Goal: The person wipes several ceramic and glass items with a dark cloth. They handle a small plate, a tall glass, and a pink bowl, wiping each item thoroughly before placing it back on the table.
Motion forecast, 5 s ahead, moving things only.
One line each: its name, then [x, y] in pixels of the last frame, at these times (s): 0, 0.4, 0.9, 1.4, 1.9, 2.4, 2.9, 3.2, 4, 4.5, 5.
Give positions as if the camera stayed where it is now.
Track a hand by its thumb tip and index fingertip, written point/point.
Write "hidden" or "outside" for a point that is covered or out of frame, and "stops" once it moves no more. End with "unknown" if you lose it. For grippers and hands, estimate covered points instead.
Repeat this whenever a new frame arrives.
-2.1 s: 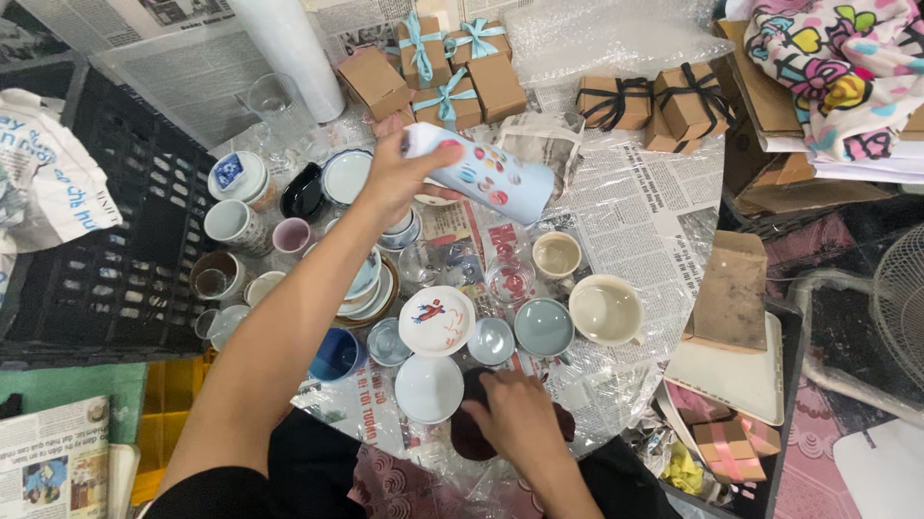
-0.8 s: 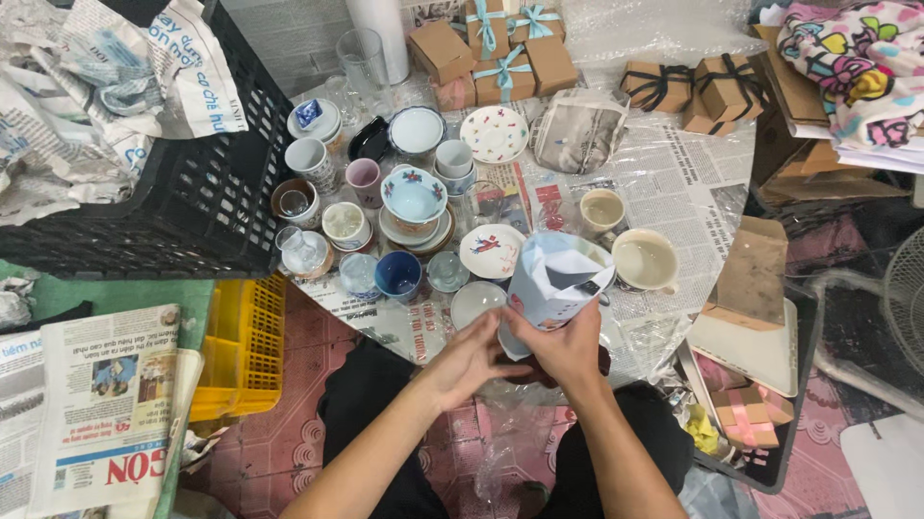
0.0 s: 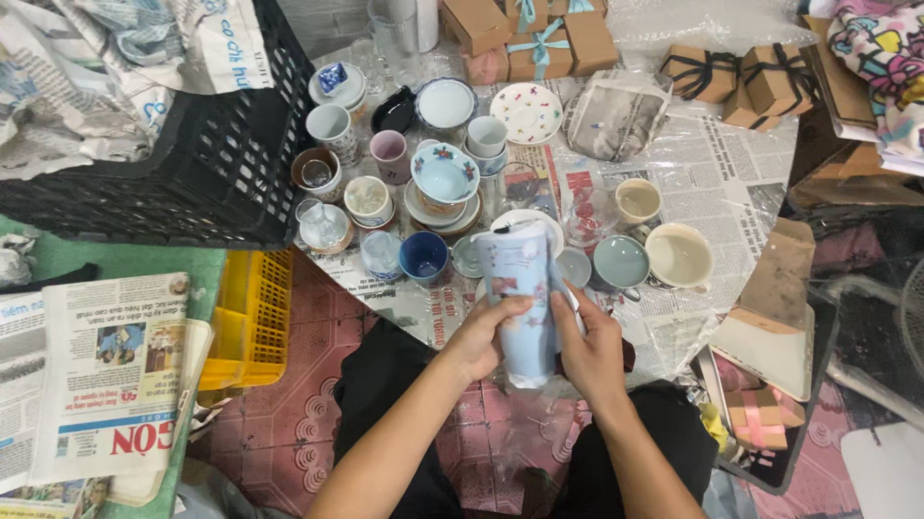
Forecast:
tall ribbed clear glass: hidden hidden hidden hidden hidden hidden hidden hidden [511, 302] [478, 294] [486, 296]
light blue printed wrapping paper: [524, 303] [516, 303] [528, 297] [535, 304] [562, 309] [549, 301] [550, 301] [556, 291] [591, 292] [571, 295] [613, 282]
left hand: [524, 301]/[533, 291] [532, 302]/[523, 281] [524, 298]/[519, 280] [539, 331]/[523, 278] [525, 330]/[537, 297] [521, 318]/[528, 294] [532, 308]/[529, 286] [497, 296]/[514, 289] [527, 303]/[526, 288] [477, 299]/[496, 275] [500, 288]/[500, 266]
right hand: [555, 301]/[553, 278] [562, 300]/[560, 287] [588, 292]/[579, 276] [586, 301]/[604, 254] [627, 253]/[611, 263] [594, 294]/[584, 286] [597, 288]/[586, 283] [624, 289]/[611, 283] [661, 288]/[644, 271] [650, 295]/[644, 295] [727, 281]/[723, 273]

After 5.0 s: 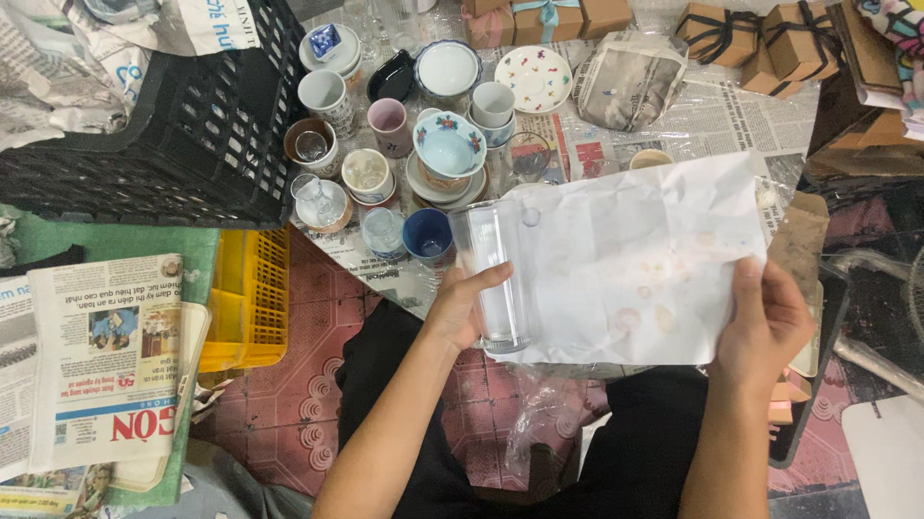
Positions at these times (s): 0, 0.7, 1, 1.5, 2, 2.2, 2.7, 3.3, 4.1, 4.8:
tall ribbed clear glass: [492, 278] [485, 277] [482, 277] [477, 277] [459, 321] [491, 313] [438, 284] [426, 296] [461, 308] [448, 276]
light blue printed wrapping paper: [628, 264] [465, 280] [488, 308] [565, 258] [581, 244] [542, 231] [521, 234] [476, 204] outside outside
left hand: [508, 270]/[507, 246] [464, 247]/[487, 237] [478, 264]/[494, 242] [487, 256]/[498, 237] [449, 359]/[506, 253] [482, 356]/[538, 246] [413, 283]/[480, 228] [410, 319]/[468, 238] [473, 315]/[496, 243] [453, 294]/[469, 228]
right hand: [750, 264]/[745, 255] [520, 409]/[603, 276] [541, 315]/[580, 261] [610, 293]/[606, 268] [633, 318]/[615, 266] [568, 336]/[583, 288] [578, 315]/[557, 299] [537, 287]/[513, 244] [192, 10]/outside [161, 22]/[179, 24]

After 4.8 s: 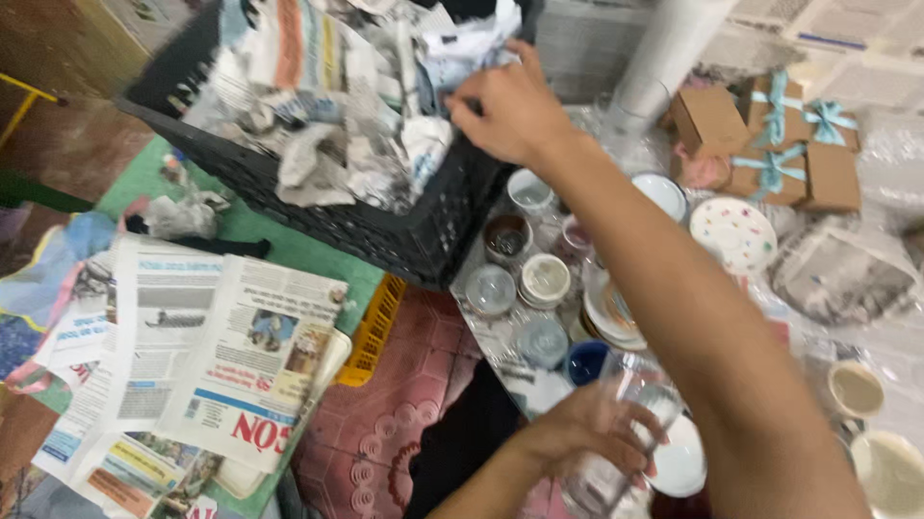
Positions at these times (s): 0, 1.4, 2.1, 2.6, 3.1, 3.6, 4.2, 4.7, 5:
tall ribbed clear glass: [621, 432] [678, 496] outside [695, 508] [688, 507] [686, 503] [688, 454] [730, 472] [741, 478]
light blue printed wrapping paper: [469, 46] [484, 112] hidden hidden hidden hidden hidden hidden hidden
dark maroon cloth: [681, 505] [699, 505] outside outside outside [736, 511] [679, 490] [722, 502] [728, 508]
left hand: [630, 464]/[653, 387] [710, 492]/[709, 432] outside/[743, 470] [706, 460]/[742, 465] [688, 446]/[736, 456] [683, 441]/[740, 458] [661, 403]/[709, 429] [715, 457]/[708, 421] [718, 463]/[721, 438]
right hand: [455, 108]/[462, 108] [718, 490]/[736, 477] outside outside outside/[769, 505] outside/[760, 480] [650, 513]/[693, 474] [740, 490]/[814, 465] [784, 496]/[808, 454]

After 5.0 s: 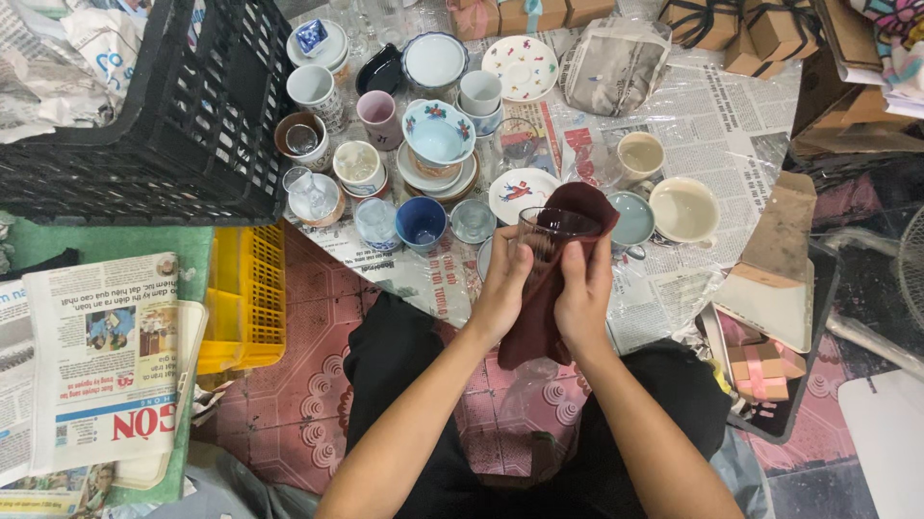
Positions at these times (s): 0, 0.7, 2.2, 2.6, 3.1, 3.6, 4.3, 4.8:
tall ribbed clear glass: [550, 252] [510, 242] [501, 233] [528, 240] [520, 275] [524, 236] [522, 257] [511, 249]
dark maroon cloth: [552, 281] [527, 285] [510, 294] [501, 295] [551, 286] [525, 287] [545, 280] [533, 282]
left hand: [523, 247]/[533, 232] [467, 209]/[504, 200] [463, 214]/[495, 203] [493, 233]/[536, 244] [514, 255]/[533, 234] [498, 236]/[505, 207] [510, 256]/[536, 235] [481, 231]/[500, 203]
right hand: [572, 245]/[586, 207] [499, 304]/[522, 253] [474, 338]/[478, 301] [495, 327]/[492, 289] [546, 269]/[579, 217] [494, 314]/[513, 267] [540, 270]/[572, 215] [498, 309]/[534, 251]

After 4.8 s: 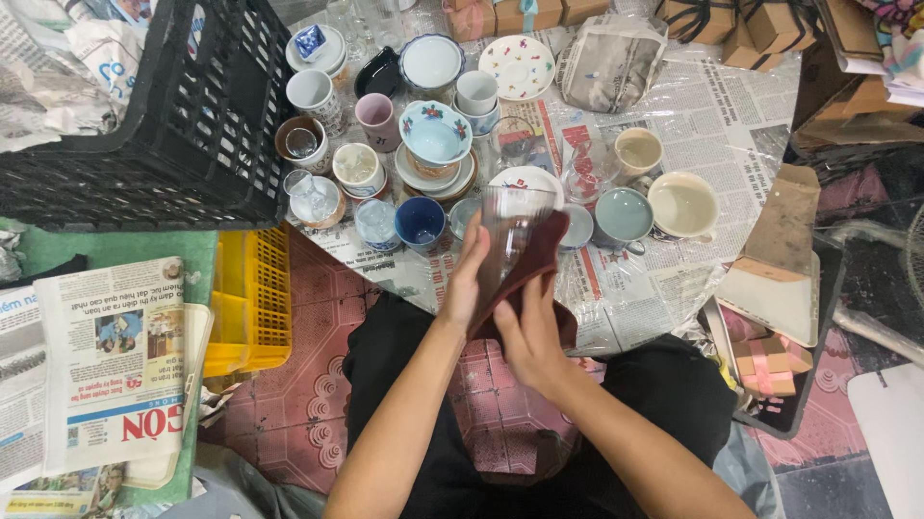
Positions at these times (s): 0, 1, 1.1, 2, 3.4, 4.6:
tall ribbed clear glass: [510, 245] [521, 238] [527, 253] [527, 223] [529, 242] [469, 223]
dark maroon cloth: [531, 277] [534, 274] [552, 278] [512, 275] [556, 270] [517, 258]
left hand: [478, 228]/[498, 200] [518, 264]/[541, 241] [515, 262]/[538, 236] [472, 232]/[539, 242] [525, 258]/[537, 228] [440, 208]/[502, 200]
right hand: [497, 305]/[532, 246] [520, 282]/[535, 236] [548, 258]/[579, 208] [487, 319]/[491, 292] [562, 242]/[575, 200] [484, 303]/[516, 242]

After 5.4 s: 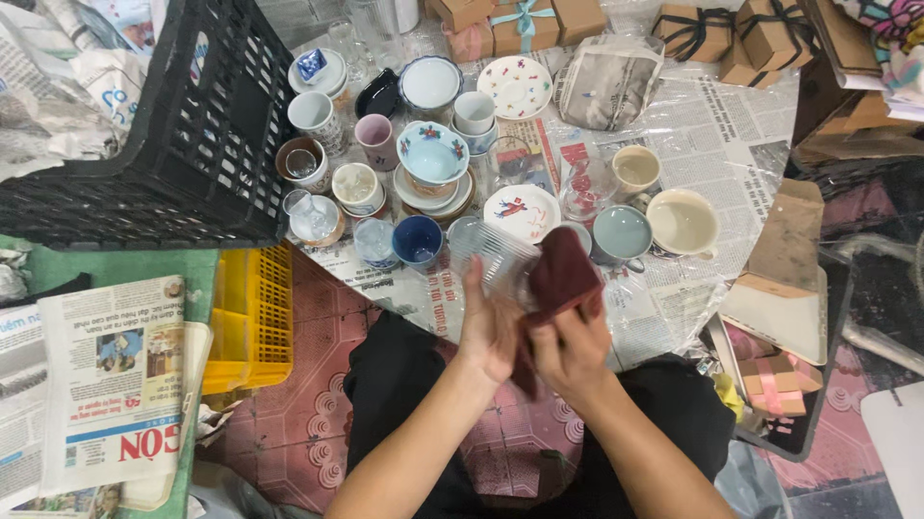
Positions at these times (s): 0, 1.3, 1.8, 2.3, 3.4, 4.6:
tall ribbed clear glass: [495, 262] [486, 265] [489, 262] [477, 264] [532, 294] [525, 304]
dark maroon cloth: [556, 285] [536, 291] [545, 277] [538, 293] [552, 293] [548, 324]
left hand: [474, 258]/[536, 250] [478, 262]/[542, 256] [461, 258]/[514, 245] [521, 298]/[499, 234] [544, 303]/[520, 250] [523, 310]/[507, 263]
right hand: [535, 307]/[543, 276] [527, 310]/[540, 271] [544, 313]/[553, 267] [550, 297]/[551, 270] [583, 319]/[555, 276] [554, 349]/[538, 309]

